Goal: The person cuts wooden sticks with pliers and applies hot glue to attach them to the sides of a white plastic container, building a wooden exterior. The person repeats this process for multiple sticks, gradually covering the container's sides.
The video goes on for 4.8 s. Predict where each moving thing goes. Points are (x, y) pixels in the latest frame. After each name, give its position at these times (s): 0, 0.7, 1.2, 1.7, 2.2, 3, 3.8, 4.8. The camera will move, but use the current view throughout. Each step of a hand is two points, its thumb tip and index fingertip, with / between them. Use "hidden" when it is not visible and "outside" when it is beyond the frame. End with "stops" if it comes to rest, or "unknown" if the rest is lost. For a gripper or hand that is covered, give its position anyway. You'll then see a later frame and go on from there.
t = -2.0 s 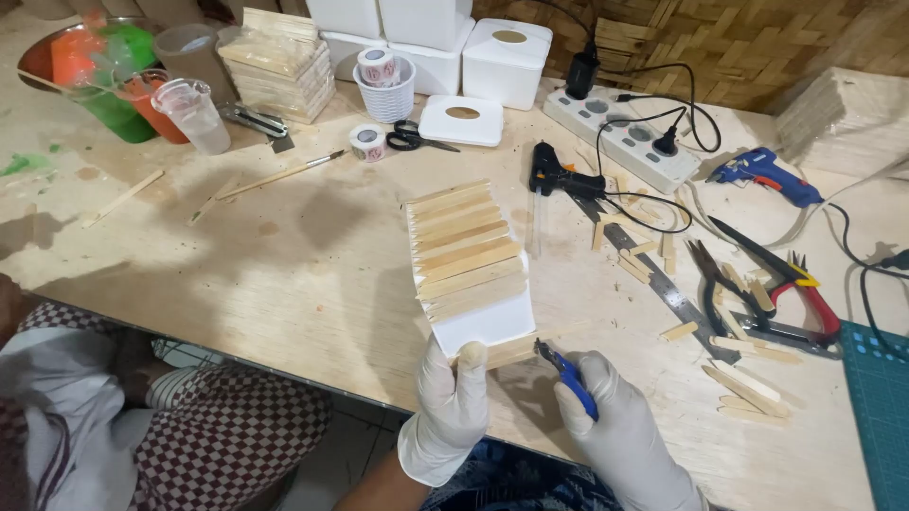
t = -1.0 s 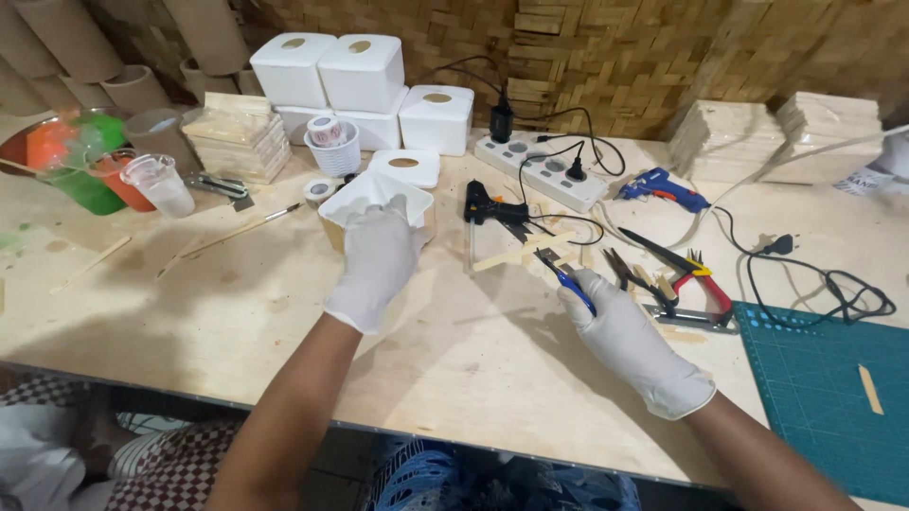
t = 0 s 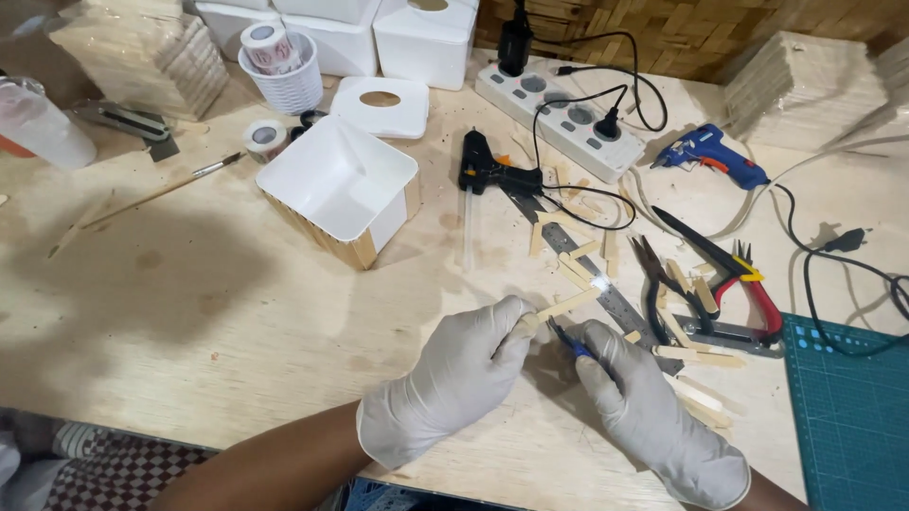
left hand: (515, 336)/(528, 334) (519, 335)/(528, 341) (515, 340)/(532, 343) (509, 355)/(505, 359) (516, 349)/(540, 337) (513, 349)/(538, 346) (527, 339)/(535, 347) (534, 337)/(542, 344)
right hand: (581, 357)/(579, 369) (581, 363)/(563, 336) (582, 365)/(562, 342) (577, 368)/(559, 345) (578, 369)/(577, 361) (576, 371)/(561, 341) (575, 370)/(560, 334) (574, 367)/(565, 340)

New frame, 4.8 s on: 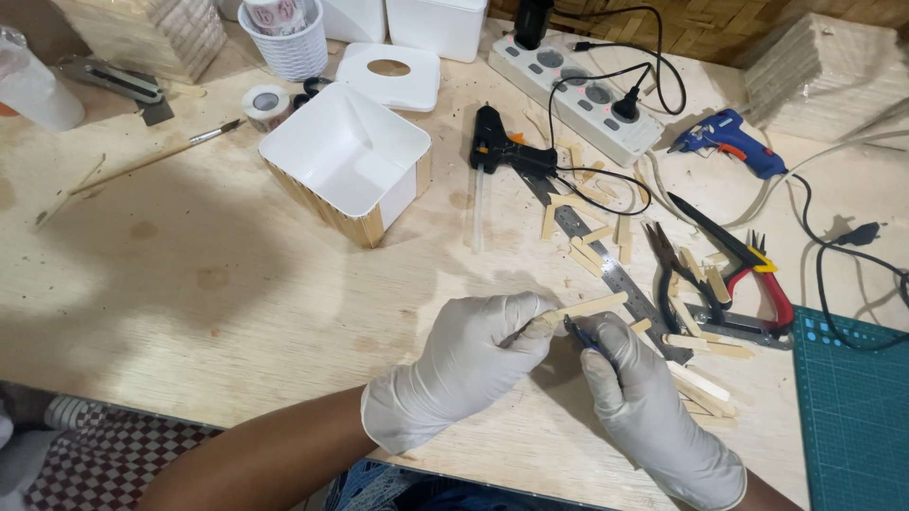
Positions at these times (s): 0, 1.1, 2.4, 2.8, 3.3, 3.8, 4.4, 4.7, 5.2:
blue-handled cutting pliers: (585, 339) (594, 345) (580, 343) (581, 343) (599, 355) (596, 348) (590, 348) (655, 306) (659, 313)
flat wooden craft stick: (581, 309) (582, 309) (582, 314) (583, 317) (587, 323) (583, 321) (580, 315) (583, 311) (574, 335)
left hand: (554, 320)/(561, 328) (546, 325)/(559, 329) (540, 331)/(546, 339) (548, 329)/(558, 336) (543, 340)/(568, 338) (546, 332)/(542, 345) (547, 325)/(547, 336) (545, 330)/(551, 321) (554, 336)/(575, 333)
right hand: (589, 352)/(579, 325) (592, 355)/(580, 315) (593, 358)/(576, 355) (594, 357)/(592, 369) (594, 357)/(596, 359) (592, 364)/(588, 351) (586, 363)/(564, 346) (599, 313)/(608, 311) (605, 319)/(612, 324)

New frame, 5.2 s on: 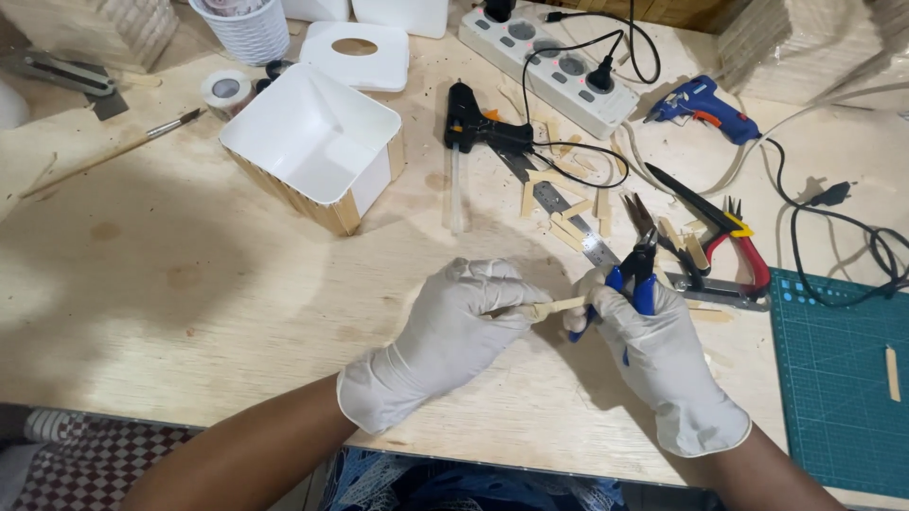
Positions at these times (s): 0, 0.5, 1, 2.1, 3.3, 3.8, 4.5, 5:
blue-handled cutting pliers: (633, 280) (620, 286) (655, 301) (653, 352) (642, 279) (651, 285) (660, 275) (602, 284)
flat wooden craft stick: (551, 307) (555, 321) (557, 308) (555, 331) (541, 310) (509, 266) (532, 260) (499, 268)
left hand: (531, 309)/(551, 305) (557, 324)/(570, 313) (537, 314)/(534, 317) (559, 343)/(570, 338) (547, 332)/(572, 313) (498, 285)/(542, 280) (524, 284)/(527, 248) (513, 283)/(509, 256)
right hand: (582, 289)/(589, 293) (581, 288)/(579, 304) (575, 293)/(597, 283) (586, 329)/(609, 327) (607, 280)/(620, 267) (645, 253)/(627, 266) (657, 251)/(604, 238) (593, 320)/(584, 260)

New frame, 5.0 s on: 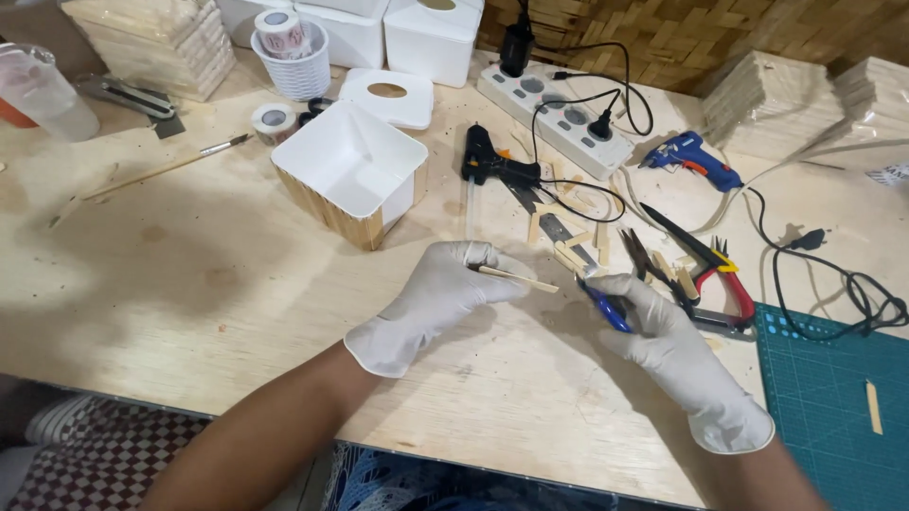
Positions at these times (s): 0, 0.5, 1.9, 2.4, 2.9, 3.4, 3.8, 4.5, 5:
blue-handled cutting pliers: (606, 305) (597, 313) (566, 322) (568, 324) (563, 328) stops
flat wooden craft stick: (518, 278) (514, 260) (508, 262) (510, 266) stops
left hand: (530, 291)/(527, 268) (521, 269)/(519, 264) (517, 271)/(517, 252) (520, 278)/(519, 256) (512, 281)/(532, 255) (511, 275)/(533, 245) (514, 278)/(528, 252) stops
right hand: (598, 338)/(590, 283) (620, 322)/(588, 329) (589, 334)/(577, 344) (587, 336)/(581, 358) (580, 341)/(566, 334) (580, 342)/(560, 337) (578, 343)/(563, 331) (572, 351)/(563, 325) (571, 349)/(557, 331)

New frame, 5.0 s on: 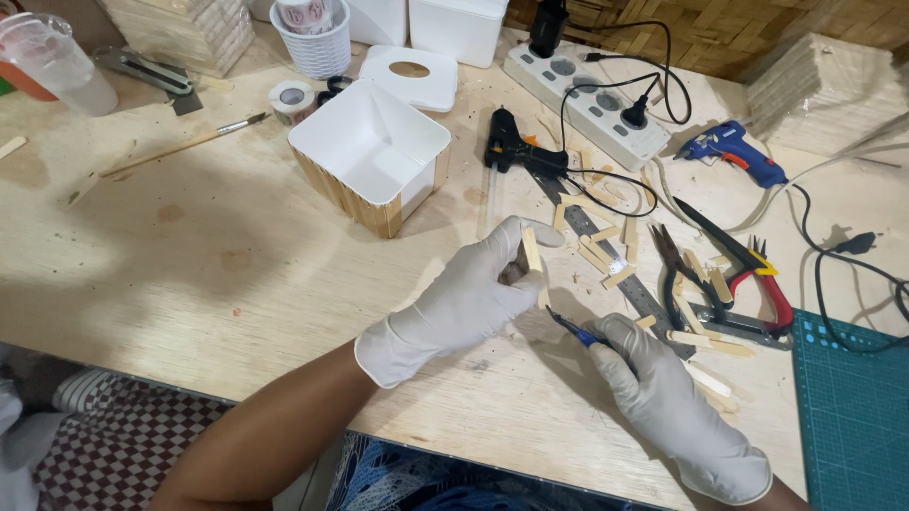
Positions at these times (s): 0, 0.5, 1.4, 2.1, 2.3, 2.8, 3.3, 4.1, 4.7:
blue-handled cutting pliers: (582, 334) (584, 340) (598, 326) (600, 324) (600, 325) (606, 327) (603, 329) (602, 342) (607, 345)
flat wooden craft stick: (535, 267) (537, 271) (515, 235) (538, 259) (541, 262) (542, 267) (543, 269) (545, 277) (545, 281)
left hand: (539, 280)/(558, 249) (534, 286)/(561, 261) (522, 246)/(529, 227) (544, 266)/(543, 251) (547, 271)/(547, 255) (548, 274)/(546, 260) (549, 278)/(551, 263) (552, 286)/(555, 271) (552, 290)/(552, 274)
right hand: (594, 350)/(579, 329) (595, 356)/(586, 350) (606, 349)/(606, 320) (619, 344)/(599, 319) (620, 343)/(602, 315) (619, 343)/(599, 316) (618, 347)/(608, 317) (605, 355)/(596, 331) (604, 355)/(601, 339)

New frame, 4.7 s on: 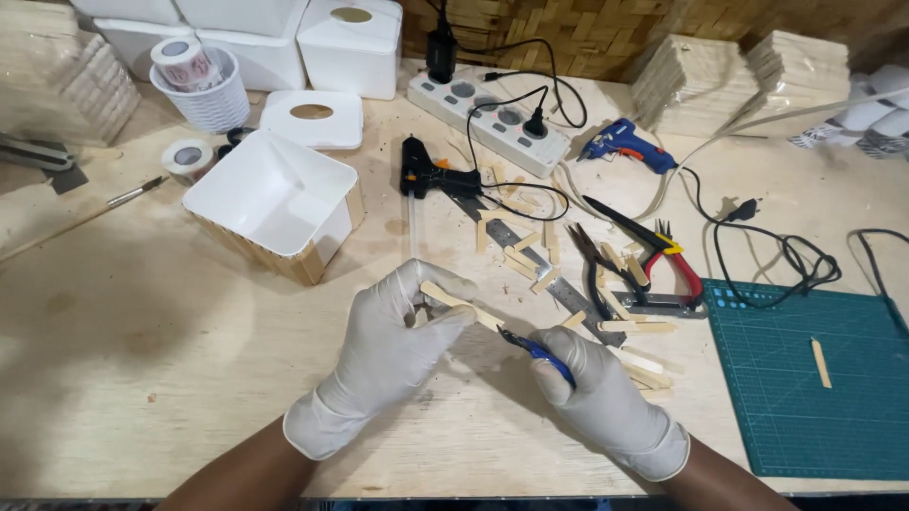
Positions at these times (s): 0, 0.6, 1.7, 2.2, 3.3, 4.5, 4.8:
blue-handled cutting pliers: (538, 352) (534, 351) (544, 297) (561, 283) stops
flat wooden craft stick: (462, 305) (467, 330) (460, 302) (483, 322) (503, 347) stops
left hand: (470, 312)/(467, 297) (468, 334)/(488, 331) (486, 302)/(484, 290) (490, 314)/(493, 302) (511, 350)/(517, 338) (504, 352)/(511, 336) (504, 351)/(508, 336)
right hand: (537, 363)/(535, 347) (557, 360)/(533, 343) (541, 314)/(550, 277) (510, 327)/(510, 313) (514, 340)/(513, 341) (514, 339)/(517, 342) (509, 348)/(513, 344)

